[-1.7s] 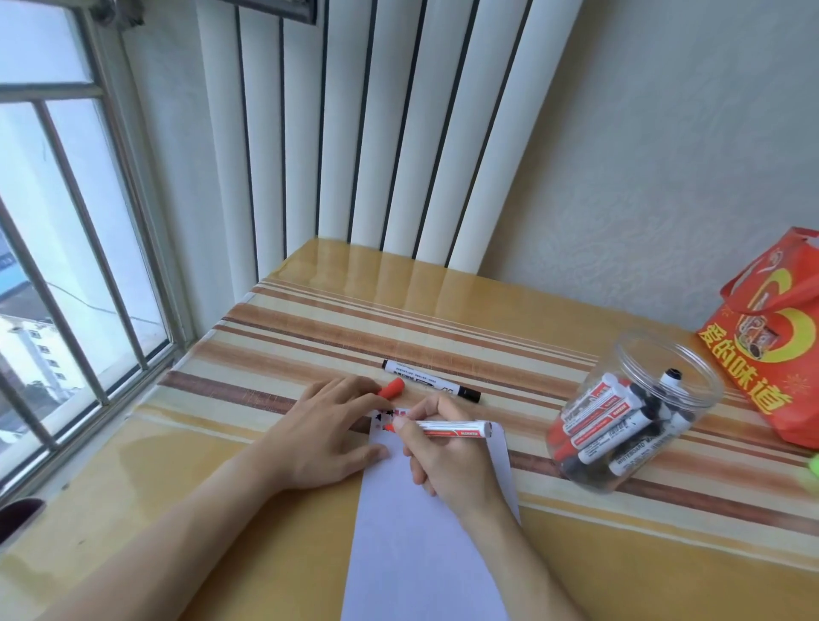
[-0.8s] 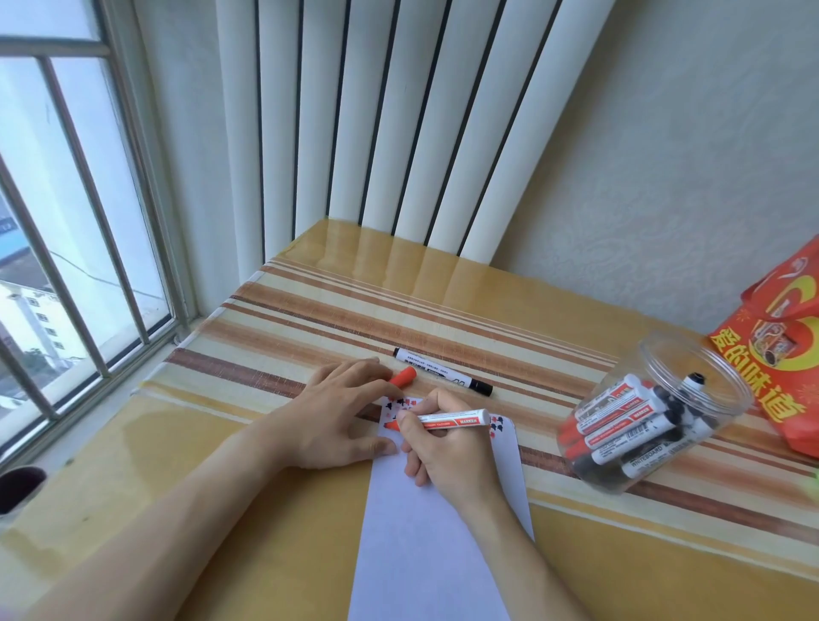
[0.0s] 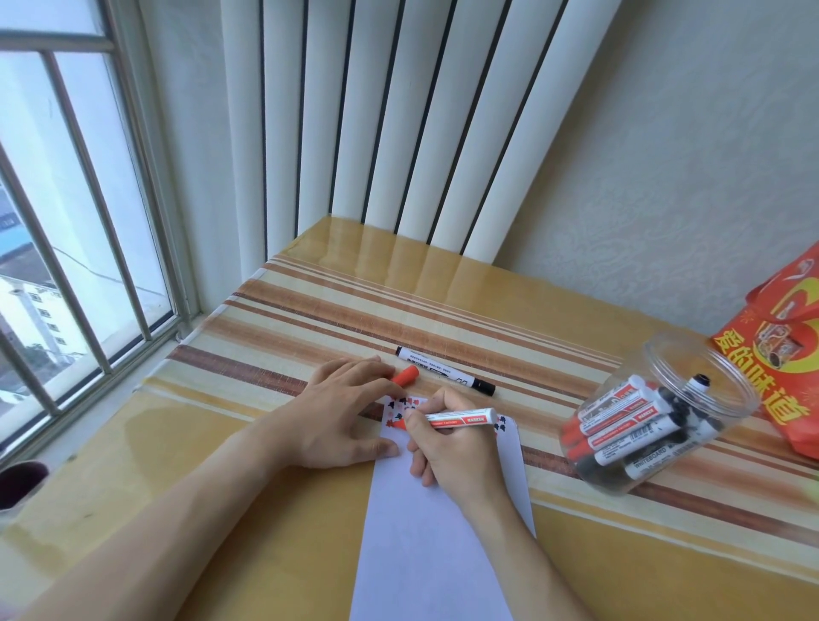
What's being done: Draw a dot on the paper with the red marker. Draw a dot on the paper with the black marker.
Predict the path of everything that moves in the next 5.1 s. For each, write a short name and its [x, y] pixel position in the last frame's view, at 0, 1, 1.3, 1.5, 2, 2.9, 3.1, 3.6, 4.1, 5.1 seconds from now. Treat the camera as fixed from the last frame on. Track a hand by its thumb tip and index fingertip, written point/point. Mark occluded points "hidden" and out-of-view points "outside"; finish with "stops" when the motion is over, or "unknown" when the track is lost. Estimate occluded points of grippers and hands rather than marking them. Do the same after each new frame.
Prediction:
red marker with white barrel: [447, 419] [470, 403] [458, 398] [447, 405] [436, 417] [769, 310] [717, 351] hidden hidden hidden
red marker cap: [406, 376] [392, 379] [387, 380] [392, 382] [399, 399] [674, 318] hidden hidden hidden hidden
black marker with white barrel: [444, 370] [444, 370] [444, 370] [444, 370] [444, 370] [444, 370] [444, 370] [444, 370] [441, 369] [441, 414]
black marker cap: [484, 387] [484, 387] [484, 387] [484, 387] [484, 387] [484, 387] [484, 387] [484, 387] [465, 391] [416, 404]
left hand: [398, 444]/[407, 390] [407, 396]/[409, 400] [396, 392]/[407, 373] [390, 386]/[405, 373] [388, 396]/[404, 394] [400, 386]/[405, 393] [394, 388]/[398, 399] [390, 385]/[394, 367] [389, 386]/[394, 370] [407, 397]/[399, 409]
right hand: [412, 412]/[423, 425] [451, 390]/[439, 392] [442, 393]/[448, 399] [450, 402]/[445, 401] [426, 421]/[440, 423] [814, 297]/outside [747, 327]/[741, 326] [691, 336]/[694, 330] [468, 380]/[468, 374] [430, 409]/[432, 406]

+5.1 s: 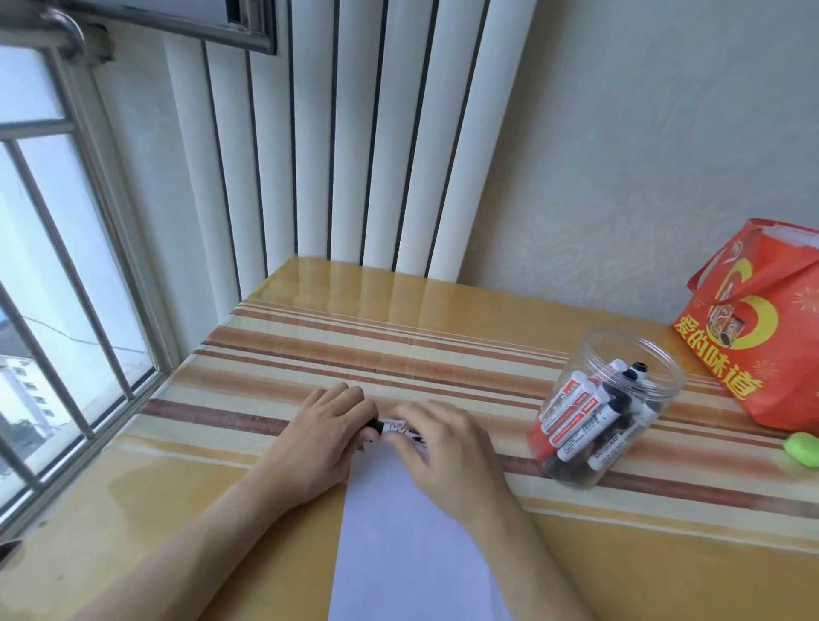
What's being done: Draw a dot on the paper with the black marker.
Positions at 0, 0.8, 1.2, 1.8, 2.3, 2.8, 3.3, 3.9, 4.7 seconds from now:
black marker with white barrel: [403, 431] [394, 433] [406, 425] [423, 415] [432, 437] [428, 429] [423, 428] [423, 429] [435, 425]
black marker cap: [375, 425] [377, 430] [362, 413] [356, 406] [348, 401] stops
left hand: [371, 420]/[364, 432] [354, 431]/[370, 432] [355, 410]/[358, 414] [366, 418]/[362, 372] [378, 473]/[376, 392] [377, 469]/[385, 403] [377, 469]/[383, 401] [378, 467]/[383, 401] [368, 430]/[377, 395]
right hand: [392, 428]/[395, 425] [382, 433]/[382, 441] [403, 426]/[416, 438] [420, 420]/[403, 393] [400, 423]/[402, 422] [384, 428]/[401, 438] [381, 430]/[399, 440] [381, 428]/[398, 438] [388, 423]/[404, 434]

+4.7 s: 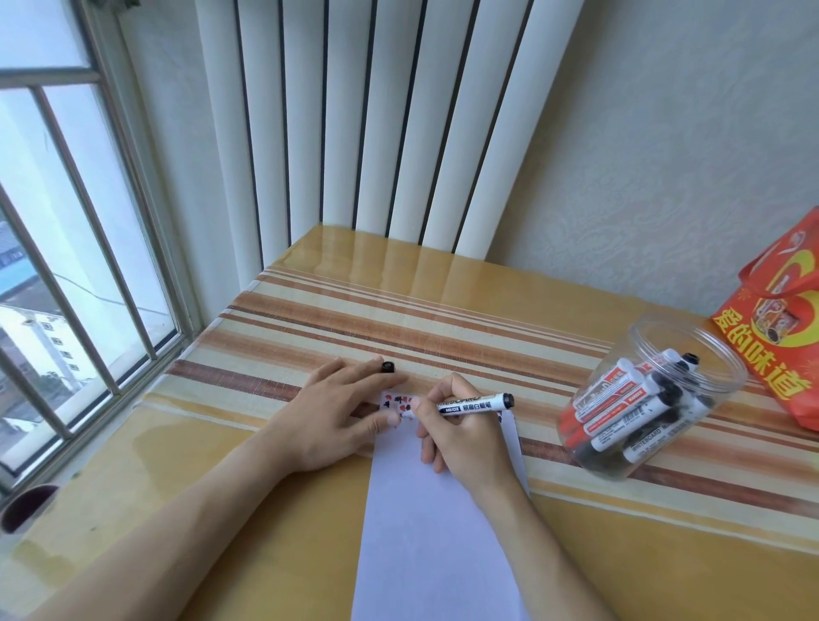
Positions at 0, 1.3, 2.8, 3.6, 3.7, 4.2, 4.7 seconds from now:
black marker with white barrel: [466, 406] [453, 409] [430, 407] [766, 288] [723, 314] [648, 342] hidden
black marker cap: [386, 368] [388, 381] [391, 395] [723, 321] [704, 358] hidden hidden
left hand: [398, 406]/[406, 371] [386, 385]/[404, 375] [385, 390]/[397, 393] [400, 395]/[406, 375] stops
right hand: [417, 400]/[433, 412] [424, 395]/[421, 394] [422, 408]/[432, 411] outside [765, 281]/[765, 263] [631, 329]/[669, 293] [643, 324]/[665, 328]

